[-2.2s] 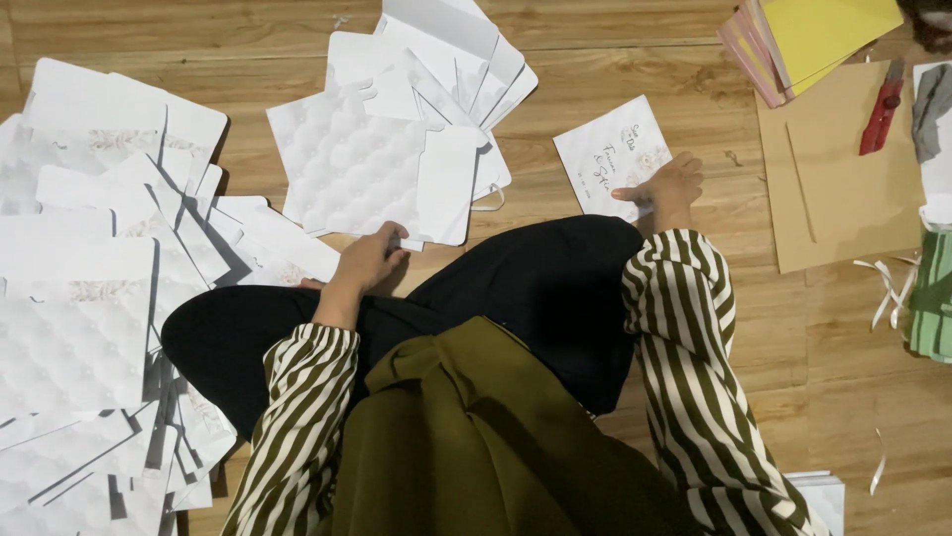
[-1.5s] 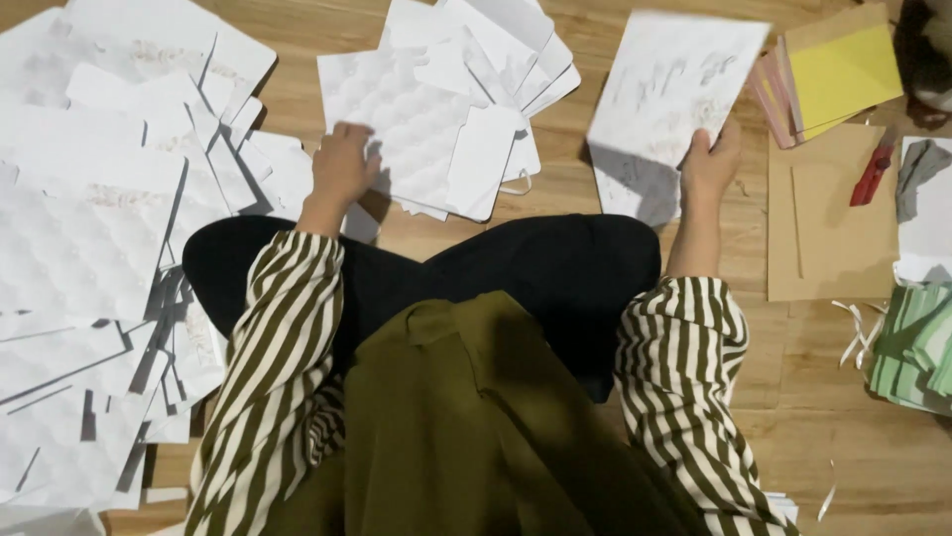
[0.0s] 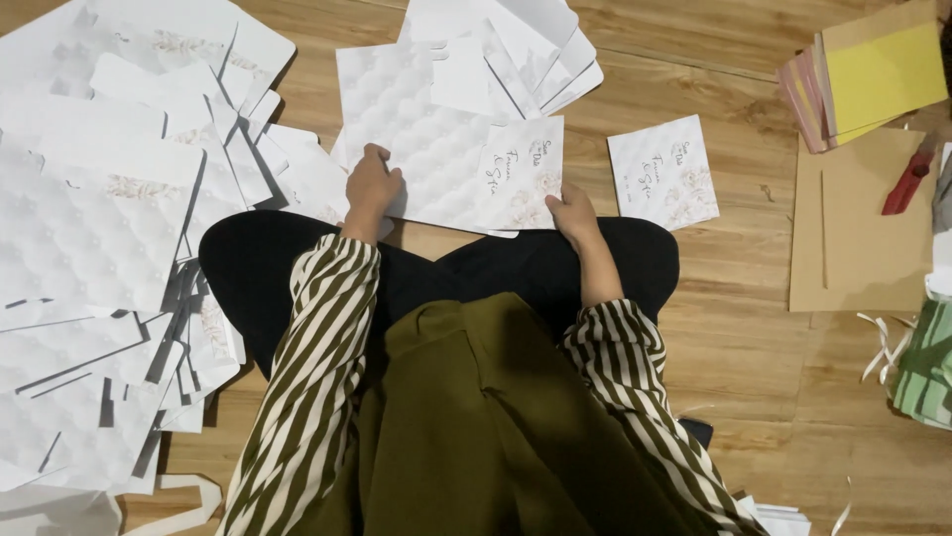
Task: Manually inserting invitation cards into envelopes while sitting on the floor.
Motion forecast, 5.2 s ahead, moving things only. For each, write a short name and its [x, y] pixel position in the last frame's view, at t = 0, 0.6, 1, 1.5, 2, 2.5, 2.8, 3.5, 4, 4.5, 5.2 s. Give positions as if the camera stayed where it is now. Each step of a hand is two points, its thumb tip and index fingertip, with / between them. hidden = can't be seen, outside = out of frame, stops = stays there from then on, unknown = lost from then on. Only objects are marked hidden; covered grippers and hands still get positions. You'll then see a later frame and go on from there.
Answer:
white floral invitation card: [509, 173] [522, 157] [528, 154] [528, 153] [526, 155] [544, 144] [540, 145] [525, 166] stops
white quilted-pattern envelope: [424, 161] [439, 138] [440, 135] [445, 134] [447, 134] [462, 134] [456, 138] [463, 147] [460, 149] [461, 147] [466, 153]
left hand: [395, 172]/[383, 158] [377, 134]/[380, 130] [369, 129]/[388, 127] [372, 131]/[393, 135] [374, 134]/[395, 136] [398, 134]/[410, 127] [399, 133]/[414, 128] [389, 141]/[411, 143] stops
right hand: [548, 197]/[556, 183] [545, 185]/[549, 175] [544, 187]/[549, 179] [542, 187]/[545, 174] [546, 183]/[541, 180] [546, 184]/[545, 175] [541, 181]/[543, 176] [539, 189]/[539, 186] [539, 181]/[538, 179] stops

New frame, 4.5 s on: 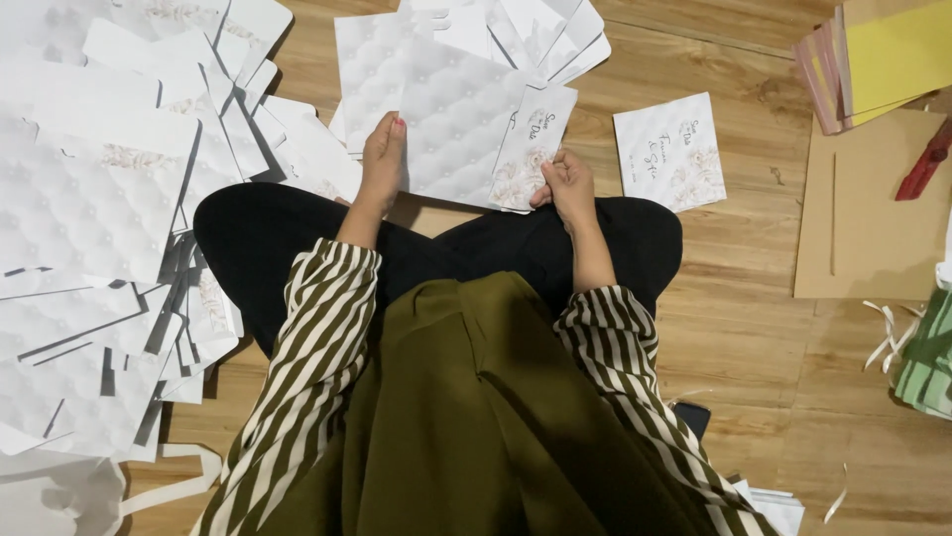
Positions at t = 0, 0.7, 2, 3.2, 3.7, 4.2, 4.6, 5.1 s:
white quilted-pattern envelope: [464, 125] [469, 132] [461, 125] [474, 134] [458, 123] [473, 136] [488, 148] [252, 79]
left hand: [391, 122]/[415, 121] [390, 123]/[414, 125] [388, 127]/[410, 141] [401, 133]/[420, 143] [384, 125]/[403, 147] [404, 136]/[423, 150] [425, 147]/[430, 145] [162, 110]/[120, 107]
right hand: [549, 163]/[547, 160] [542, 164]/[540, 162] [555, 164]/[555, 161] [540, 166]/[539, 165] [548, 166]/[546, 164] [527, 172]/[528, 170] [525, 171]/[518, 176] [569, 162]/[569, 162]

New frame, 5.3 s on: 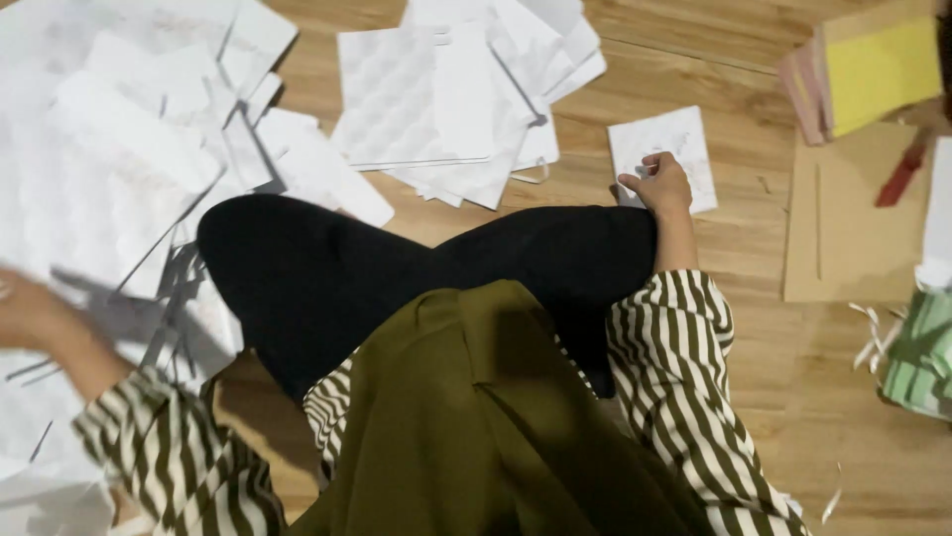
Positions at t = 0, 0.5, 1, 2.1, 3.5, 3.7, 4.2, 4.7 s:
white quilted-pattern envelope: [104, 186] [30, 195] [30, 195] [30, 195] [30, 195] [30, 195] [30, 195] hidden
white floral invitation card: [662, 159] [636, 146] [645, 149] [726, 92] [463, 175] [454, 175] hidden hidden
white quilted-pattern envelope: [415, 95] [415, 95] [401, 89] [393, 114] [441, 168] [443, 154] [304, 82] [55, 147]
left hand: [50, 195]/outside [278, 96]/[259, 50] [370, 125]/[408, 118] [422, 171]/[415, 164] [461, 200]/[459, 207] [485, 201]/[480, 188] [216, 74]/[176, 41] outside
right hand: [620, 182]/[644, 165] [631, 199]/[686, 179] [633, 207]/[682, 177] [742, 152]/[743, 145] [488, 188]/[493, 193] [491, 188]/[489, 183] [515, 166]/[522, 136] [636, 185]/[666, 156]

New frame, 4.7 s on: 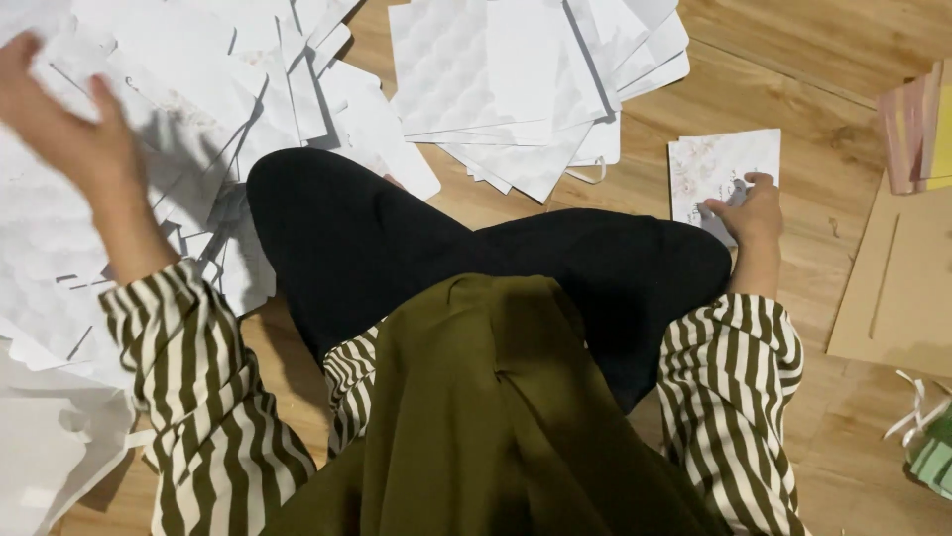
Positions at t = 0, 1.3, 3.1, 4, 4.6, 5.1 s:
white floral invitation card: [726, 182] [732, 152] [712, 11] [605, 115] [574, 127] hidden
white quilted-pattern envelope: [476, 63] [453, 74] [514, 106] [508, 137] [519, 139] [485, 36]
left hand: [101, 81]/[62, 63] [413, 141]/[465, 87] [524, 125]/[518, 123] [532, 167]/[532, 174] [533, 166]/[534, 175] [467, 52]/[465, 54]
right hand: [711, 207]/[750, 181] [664, 204]/[707, 161] [775, 86]/[786, 96] [613, 139]/[621, 143] [569, 149]/[575, 155] [711, 111]/[713, 101]

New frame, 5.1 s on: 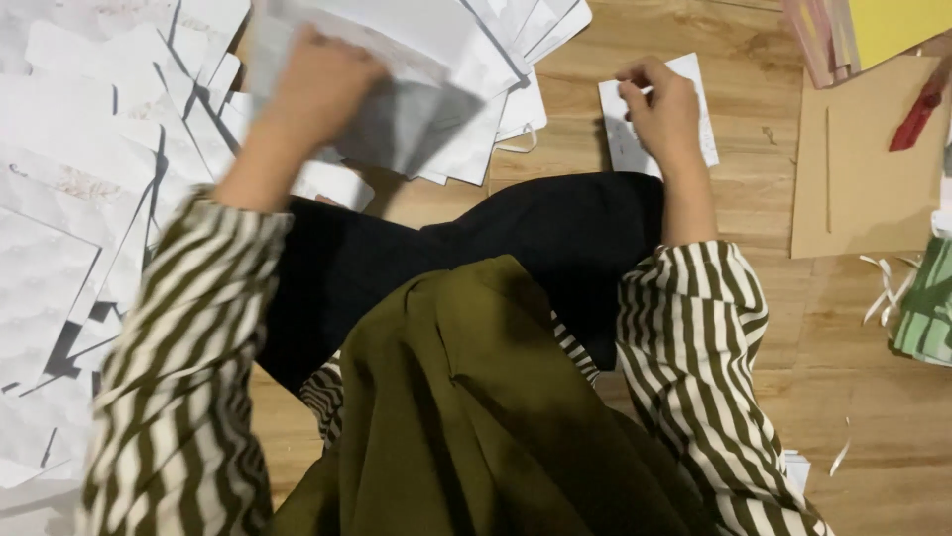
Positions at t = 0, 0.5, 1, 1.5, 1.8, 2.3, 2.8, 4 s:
white quilted-pattern envelope: [372, 74] [11, 269] stops
white floral invitation card: [657, 116] [657, 116] [633, 109] [615, 123] [628, 52] [474, 67] [452, 94] [474, 190]
left hand: [367, 86]/[366, 87] [117, 176]/[90, 126] [439, 206]/[450, 178] [433, 206]/[438, 192] [439, 182]/[447, 168] [392, 110]/[367, 83] [375, 113]/[375, 119] [411, 157]/[423, 154]
right hand: [622, 94]/[621, 84] [634, 201]/[689, 174] [623, 178]/[663, 143] [680, 124]/[694, 107] [628, 90]/[631, 77] [533, 131]/[523, 123] [515, 143]/[507, 151] [530, 154]/[503, 151]

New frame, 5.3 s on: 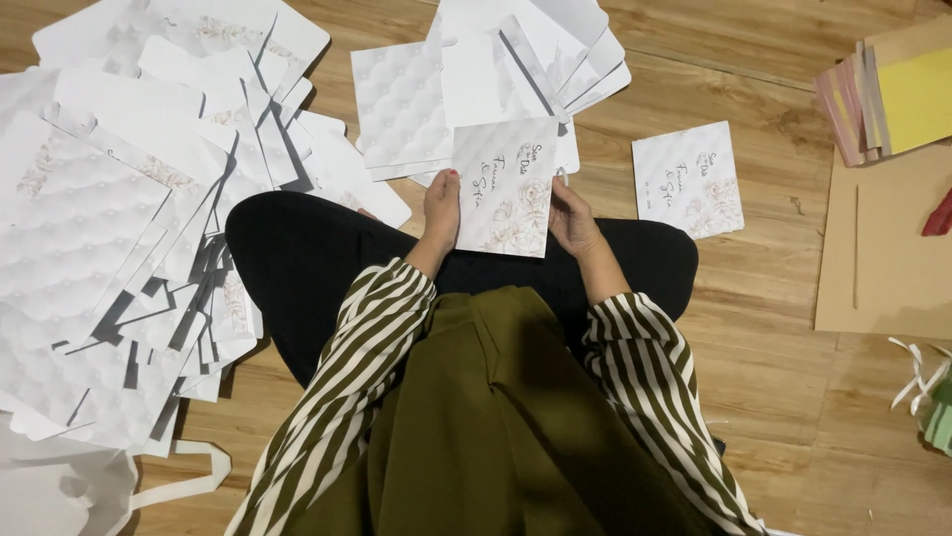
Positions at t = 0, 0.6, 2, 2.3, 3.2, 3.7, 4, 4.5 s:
white floral invitation card: [503, 186] [502, 171] [484, 128] [493, 158] [487, 148] [487, 142] [477, 139] [482, 150]
white floral invitation card: hidden hidden [649, 82] [758, 139] [726, 190] stops
left hand: [450, 170]/[462, 171] [452, 151]/[457, 149] [432, 154]/[427, 144] [442, 155]/[450, 154] [447, 154]/[442, 145] [446, 161]/[446, 150] [433, 163]/[433, 148] [442, 163]/[440, 149]
right hand: [559, 176]/[537, 171] [556, 163]/[538, 151] [656, 134]/[694, 132] [767, 171]/[808, 181] [532, 174]/[543, 186] [545, 169]/[547, 160] [536, 185]/[527, 184] [528, 189]/[530, 192]

